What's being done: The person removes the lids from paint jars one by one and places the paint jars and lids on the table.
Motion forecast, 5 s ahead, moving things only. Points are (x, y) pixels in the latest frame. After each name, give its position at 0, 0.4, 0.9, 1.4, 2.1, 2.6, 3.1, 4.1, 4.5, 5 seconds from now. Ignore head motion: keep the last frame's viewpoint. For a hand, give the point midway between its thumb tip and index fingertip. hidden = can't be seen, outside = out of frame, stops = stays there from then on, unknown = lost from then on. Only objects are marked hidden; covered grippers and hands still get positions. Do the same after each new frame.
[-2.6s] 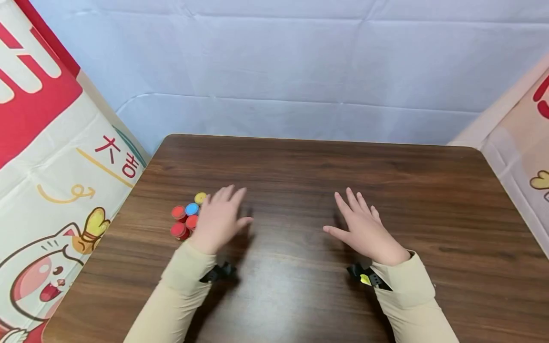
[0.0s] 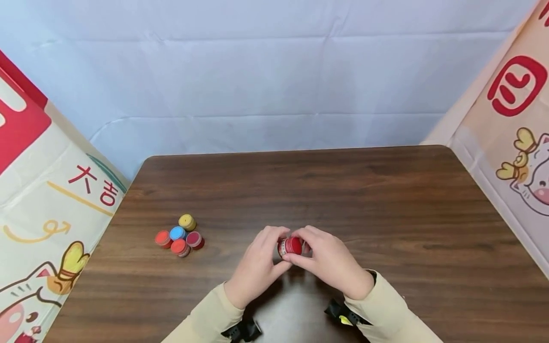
red paint jar with lid: (291, 247) (292, 245) (298, 236) stops
left hand: (297, 245) (299, 246) (307, 241) (309, 245) (308, 243) (311, 242) (311, 239) stops
right hand: (294, 251) (300, 250) (303, 240) (303, 241) (304, 243) (300, 242) (300, 232) (301, 236) stops

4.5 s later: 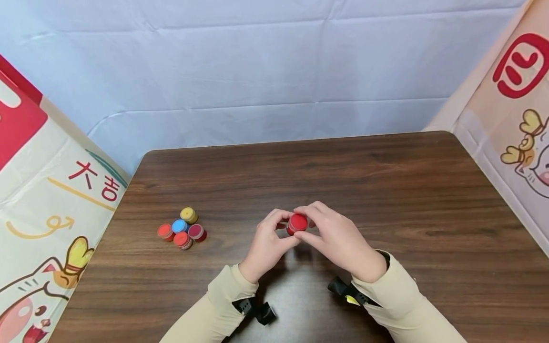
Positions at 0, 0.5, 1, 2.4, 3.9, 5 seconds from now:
right hand: (301, 225) (301, 228) (300, 226) (297, 237) (302, 231) (300, 230)

